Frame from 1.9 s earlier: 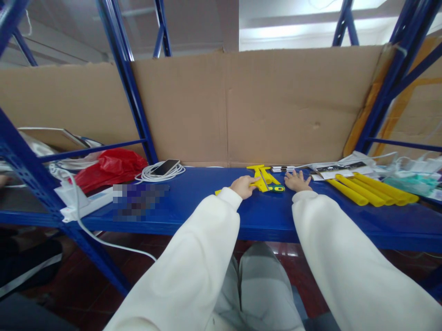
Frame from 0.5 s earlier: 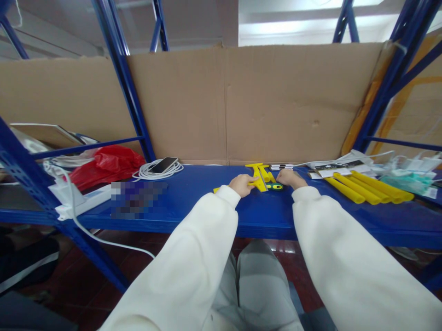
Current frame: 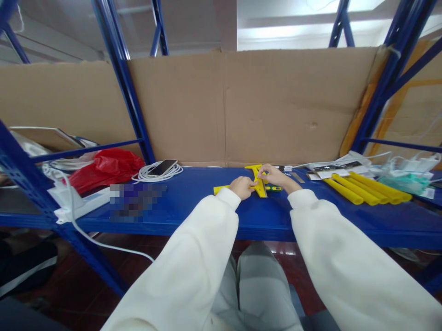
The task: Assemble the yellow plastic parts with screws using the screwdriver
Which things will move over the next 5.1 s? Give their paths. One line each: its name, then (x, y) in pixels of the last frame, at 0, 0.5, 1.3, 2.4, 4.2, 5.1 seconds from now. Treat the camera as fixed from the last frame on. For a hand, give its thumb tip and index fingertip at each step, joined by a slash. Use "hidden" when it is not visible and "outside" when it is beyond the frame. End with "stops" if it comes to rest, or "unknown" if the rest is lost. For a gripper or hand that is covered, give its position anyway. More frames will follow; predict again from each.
yellow plastic scraper: (257, 186) (257, 185) (256, 183) (250, 176) stops
left hand: (253, 190)/(259, 184) (253, 190)/(259, 184) (252, 186)/(258, 182) (248, 181)/(250, 169) stops
right hand: (259, 175)/(258, 177) (260, 177)/(257, 180) (257, 172)/(256, 167) (248, 176)/(251, 177) (291, 180)/(290, 176) (288, 181)/(285, 181)

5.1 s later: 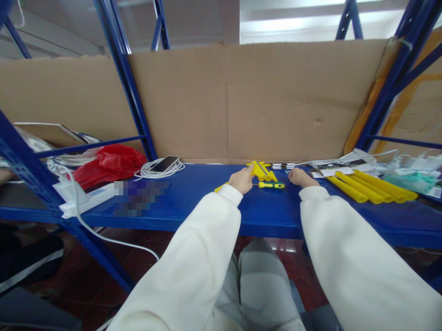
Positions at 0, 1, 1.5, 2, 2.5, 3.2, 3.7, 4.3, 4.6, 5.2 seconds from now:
yellow plastic scraper: (253, 171) (254, 172) (254, 172) (234, 169) (246, 180) (245, 180) (245, 180) (240, 178) stops
green and yellow screwdriver: (271, 185) (271, 185) (271, 185) (271, 185) (271, 185) (271, 185) (271, 185) (269, 184) (268, 185) (272, 168)
left hand: (252, 176)/(254, 164) (250, 177)/(255, 166) (252, 177)/(258, 167) (242, 161)/(239, 161) (252, 177)/(252, 175) (255, 177)/(254, 175) (254, 177)/(255, 175) (250, 172)/(246, 171) (249, 171)/(245, 170) (246, 172)/(244, 170)
right hand: (291, 178)/(287, 178) (288, 177)/(282, 176) (283, 177)/(279, 175) (282, 175)/(276, 174) (256, 171)/(259, 169) (255, 175)/(257, 170) (256, 172)/(258, 169) (264, 182)/(267, 181) (270, 189)/(272, 186) (264, 169)/(270, 168)

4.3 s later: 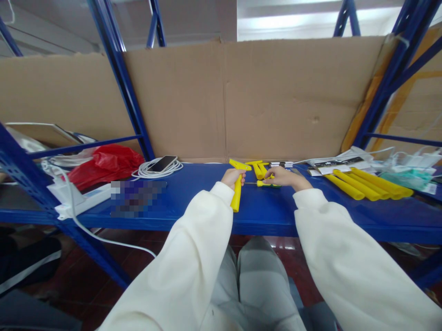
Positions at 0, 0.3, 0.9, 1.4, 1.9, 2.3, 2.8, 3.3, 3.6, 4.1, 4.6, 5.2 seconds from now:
green and yellow screwdriver: (267, 183) (266, 183) (270, 167) (275, 156) (273, 156) (272, 156) (271, 157) (267, 161) stops
right hand: (262, 181)/(265, 180) (268, 187)/(270, 185) (262, 167)/(268, 167) (271, 151)/(279, 154) (269, 151)/(278, 153) (269, 151)/(277, 153) (267, 152)/(276, 154) (264, 154)/(268, 158) (267, 154)/(269, 157) (273, 146)/(268, 156) (274, 147)/(275, 159) (272, 150)/(275, 157)

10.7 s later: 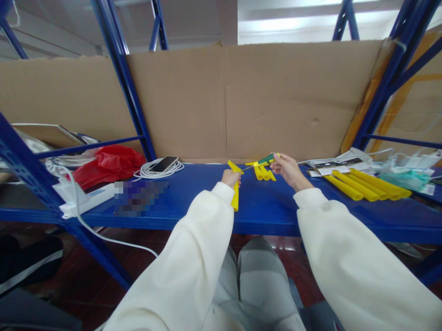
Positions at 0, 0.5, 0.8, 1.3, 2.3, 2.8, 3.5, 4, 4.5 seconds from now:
yellow plastic scraper: (236, 179) (236, 179) (236, 179) (236, 179) (237, 179) (236, 179) (238, 178) (235, 171) (241, 162)
green and yellow screwdriver: (267, 159) (268, 162) (267, 163) (266, 161) (267, 162) (269, 166) (256, 182) stops
left hand: (242, 175)/(243, 173) (243, 175)/(244, 174) (242, 175)/(243, 174) (241, 175)/(243, 173) (242, 175)/(243, 173) (241, 174)/(242, 173) (245, 174)/(243, 168) (238, 170)/(237, 158) (240, 169)/(246, 155)
right hand: (271, 152)/(272, 158) (270, 151)/(273, 159) (270, 152)/(270, 158) (270, 152)/(274, 160) (269, 151)/(275, 161) (274, 151)/(277, 160) (258, 184)/(258, 180) (260, 182)/(261, 182) (259, 181)/(262, 182)

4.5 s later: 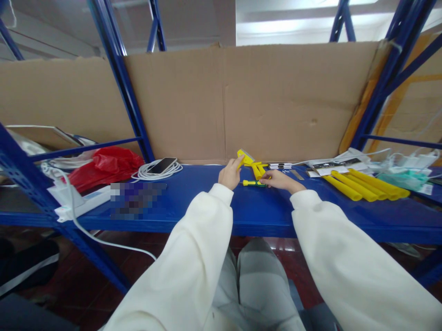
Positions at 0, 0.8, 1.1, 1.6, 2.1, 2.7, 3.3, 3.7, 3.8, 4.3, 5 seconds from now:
yellow plastic scraper: (240, 163) (251, 174) (251, 174) (250, 175) (250, 175) (253, 179) (249, 176) (249, 175) (249, 175) (249, 175) (247, 171)
left hand: (239, 170)/(245, 156) (247, 181)/(255, 169) (247, 181)/(255, 170) (248, 181)/(255, 170) (247, 180)/(255, 169) (246, 183)/(256, 175) (242, 183)/(252, 175) (243, 183)/(253, 174) (243, 183)/(253, 174) (243, 182)/(253, 174) (242, 178)/(250, 168)
right hand: (258, 182)/(261, 182) (283, 173)/(278, 168) (289, 176)/(286, 171) (285, 173)/(281, 172) (285, 174)/(284, 175) (274, 177)/(278, 177) (252, 177)/(257, 178) (254, 177)/(256, 179) (253, 177)/(256, 179) (253, 176)/(257, 177) (254, 171)/(253, 166)

